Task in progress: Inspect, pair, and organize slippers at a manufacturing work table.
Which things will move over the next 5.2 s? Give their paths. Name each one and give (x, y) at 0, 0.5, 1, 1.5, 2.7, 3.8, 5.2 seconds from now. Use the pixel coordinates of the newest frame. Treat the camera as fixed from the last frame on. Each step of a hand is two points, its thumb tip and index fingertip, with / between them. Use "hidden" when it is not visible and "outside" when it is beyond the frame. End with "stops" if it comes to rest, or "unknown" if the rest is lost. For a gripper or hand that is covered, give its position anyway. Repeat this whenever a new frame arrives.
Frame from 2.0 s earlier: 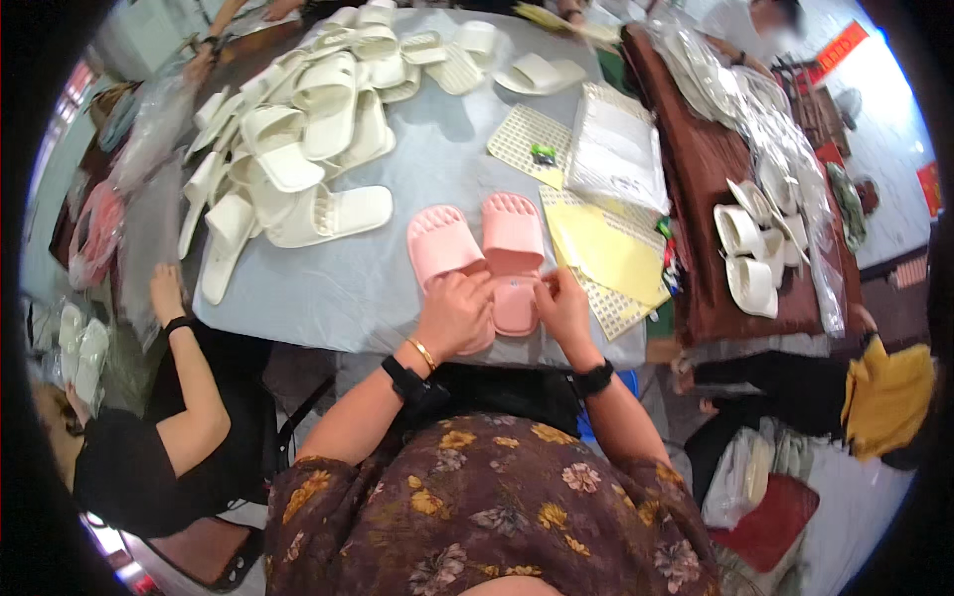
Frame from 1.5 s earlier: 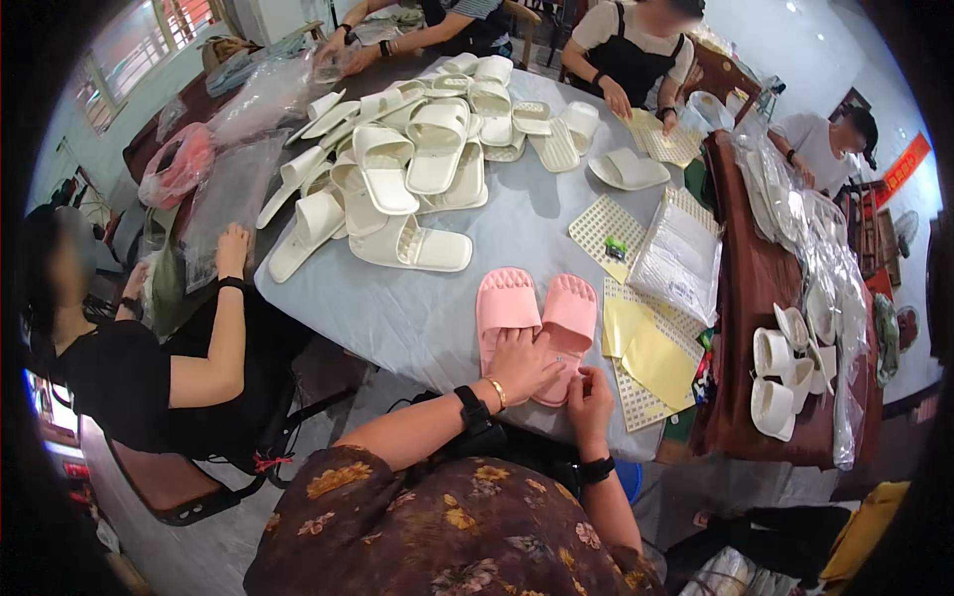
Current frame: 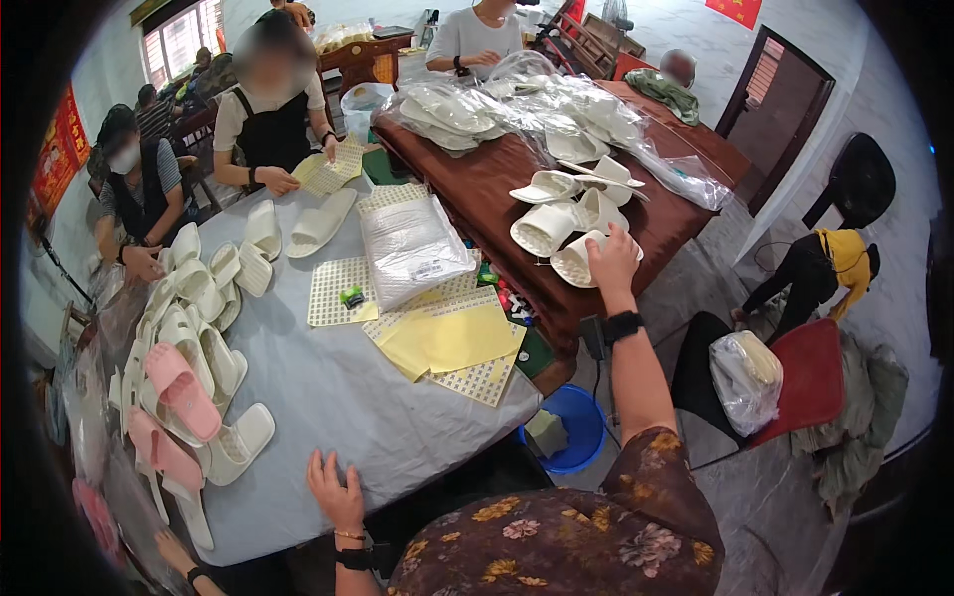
white slipper (left foot): (586, 258) (569, 260) (529, 215) (356, 438) (332, 432) stops
white slipper (right foot): (547, 226) (542, 226) (526, 190) (359, 377) (368, 393) (373, 396) (378, 393)
left hand: (349, 471)/(332, 457) (362, 464)/(342, 452) (364, 462)/(342, 449) (357, 459)/(340, 441) (402, 447)/(389, 417) (404, 449)/(390, 424) (403, 448)/(390, 425)
right hand: (587, 243)/(609, 227) (563, 232)/(564, 229) (550, 184)/(535, 181) (379, 420)/(365, 393) (399, 413)/(398, 407) (398, 406)/(403, 405) (414, 393)/(418, 388)

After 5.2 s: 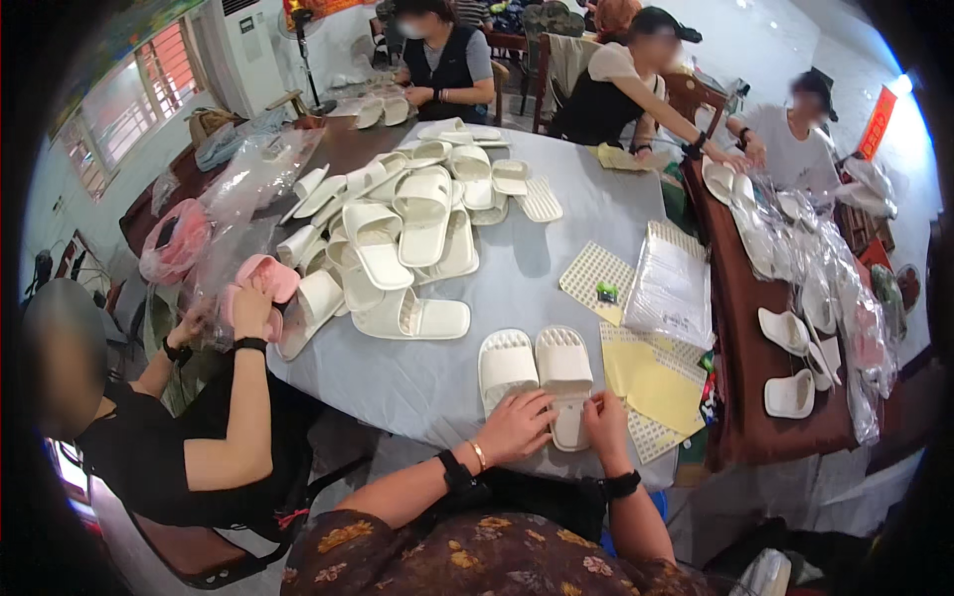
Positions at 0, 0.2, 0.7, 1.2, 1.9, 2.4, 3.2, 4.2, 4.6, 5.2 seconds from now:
white slipper (left foot): (508, 378) (508, 376) (512, 380) (484, 352) (336, 226) stops
white slipper (right foot): (565, 378) (565, 380) (567, 380) (539, 363) (384, 217) stops
white slipper (left foot): (790, 395) (790, 395) (790, 395) (790, 395) (790, 395) (790, 395) (790, 395) (797, 379) (795, 370) (665, 385)
white slipper (right foot): (786, 331) (786, 331) (786, 331) (786, 331) (786, 331) (786, 331) (786, 331) (781, 332) (782, 347) (691, 360)
left hand: (547, 434)/(555, 411) (548, 420)/(545, 398) (566, 412)/(549, 379) (546, 385)/(516, 367) (542, 379)/(549, 349) (529, 445)/(533, 432) (515, 434)/(520, 424) (519, 438)/(521, 430) (523, 438)/(522, 431) (521, 428)/(524, 417)
right hand: (586, 401)/(592, 400) (586, 410)/(591, 409) (602, 415)/(637, 383) (591, 418)/(599, 399) (587, 418)/(586, 409) (590, 413)/(589, 405) (596, 415)/(597, 404) (769, 336)/(790, 336) (787, 338)/(790, 355) (682, 393)/(688, 385)

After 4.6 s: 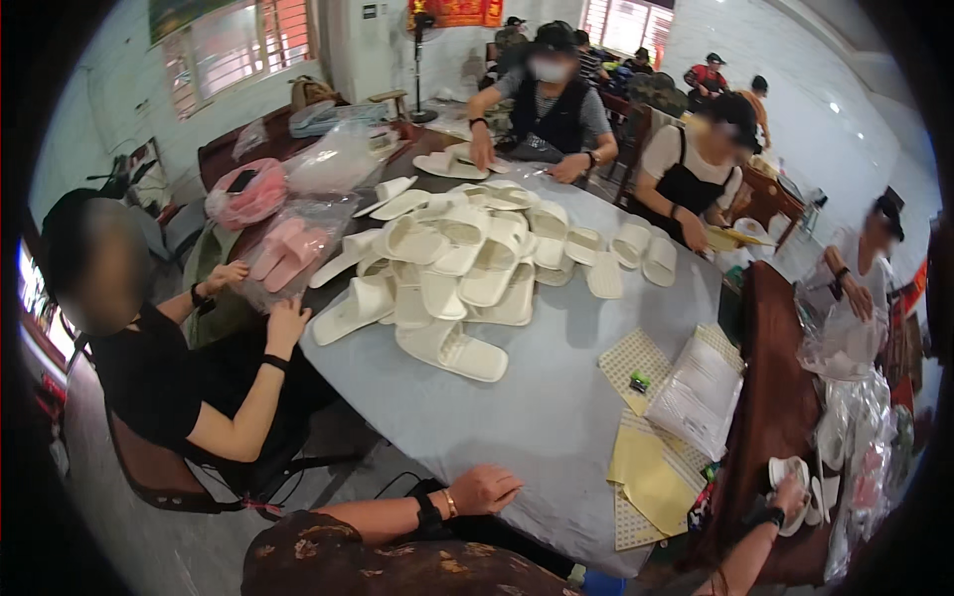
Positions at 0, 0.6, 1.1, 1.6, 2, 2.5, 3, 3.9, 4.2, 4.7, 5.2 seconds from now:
white slipper (left foot): (790, 499) (666, 484) (515, 443) (514, 432) (513, 432) (511, 430) (511, 428) (512, 430) stops
white slipper (right foot): (786, 474) (701, 468) (574, 456) (575, 450) (568, 444) (566, 448) (568, 446) (568, 447) stops
left hand: (516, 493)/(518, 486) (518, 483)/(524, 474) (504, 473)/(510, 462) (541, 495)/(560, 478) (541, 497)/(554, 470) (539, 499)/(550, 469) (539, 499)/(551, 469) (542, 499)/(559, 473) (541, 498)/(557, 473) (532, 492)/(545, 474) (516, 485)/(526, 471)
right hand: (794, 467)/(791, 483) (677, 496)/(686, 490) (557, 482)/(571, 465) (569, 489)/(576, 478) (563, 475)/(567, 474) (569, 479)/(571, 479) (562, 475)/(565, 474) (576, 474)/(580, 469) (579, 476)/(583, 470) (585, 488)/(587, 484) (561, 482)/(562, 473)

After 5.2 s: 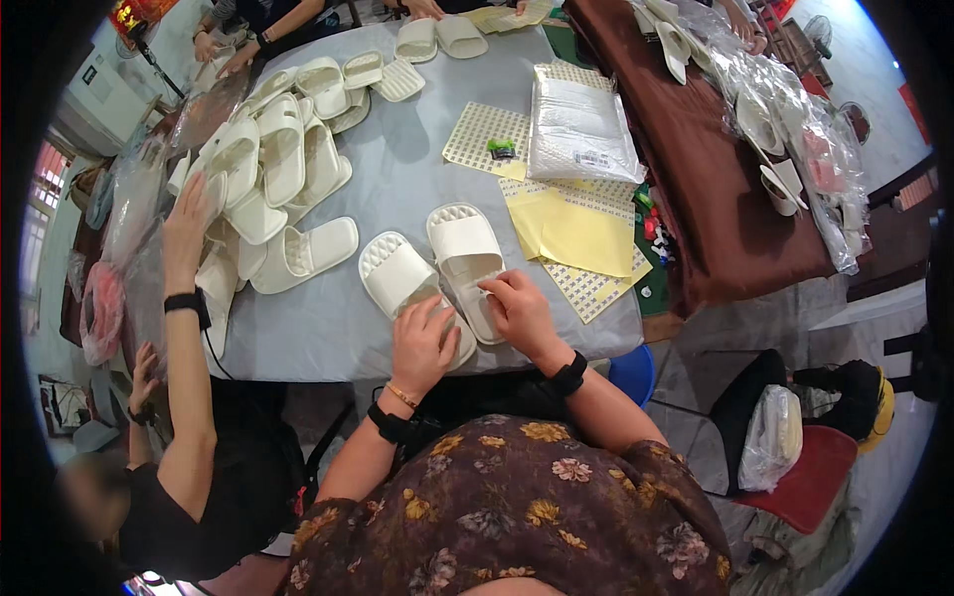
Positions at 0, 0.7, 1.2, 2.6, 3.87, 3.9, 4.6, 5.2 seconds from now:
white slipper (left foot): (407, 289) (406, 269) (304, 236) (284, 243) (290, 244) (289, 244) (381, 281) (384, 284)
white slipper (right foot): (470, 267) (466, 265) (403, 215) (386, 211) (382, 212) (381, 212) (440, 274) (452, 283)
left hand: (454, 331)/(451, 310) (475, 289)/(444, 248) (316, 279)/(327, 247) (309, 292)/(319, 259) (307, 292)/(316, 256) (308, 292)/(316, 257) (446, 302)/(420, 268) (430, 314)/(408, 310)
right hand: (493, 297)/(487, 287) (503, 300)/(501, 288) (510, 296)/(506, 286) (510, 296)/(505, 291) stops

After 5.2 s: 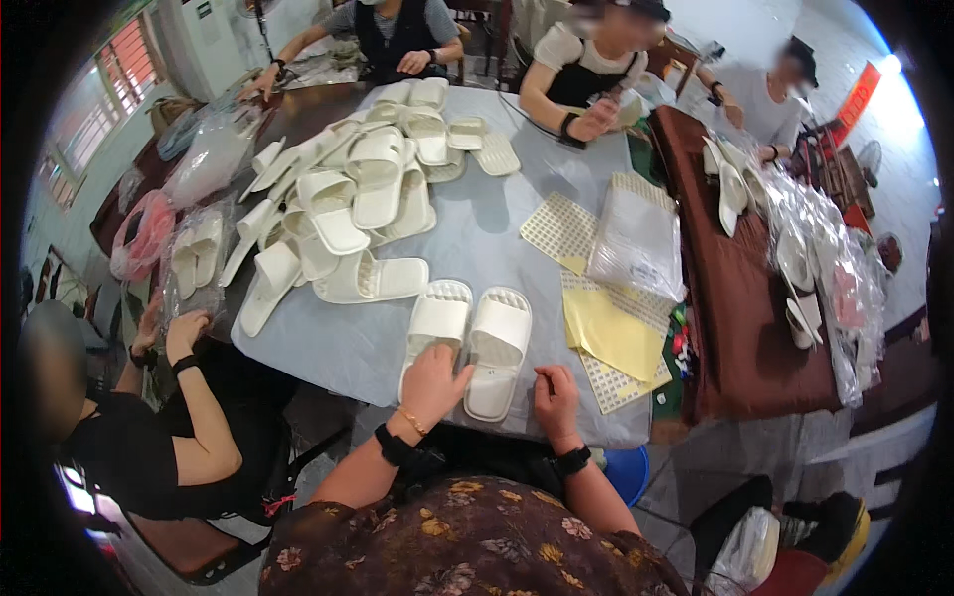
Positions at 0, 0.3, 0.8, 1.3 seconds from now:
white slipper (left foot): (437, 331) (451, 324) (458, 312) (414, 282)
white slipper (right foot): (496, 349) (506, 347) (512, 346) (472, 310)
left hand: (469, 370)/(450, 361) (494, 341)/(474, 349) (503, 334)/(484, 338) (451, 291)/(436, 302)

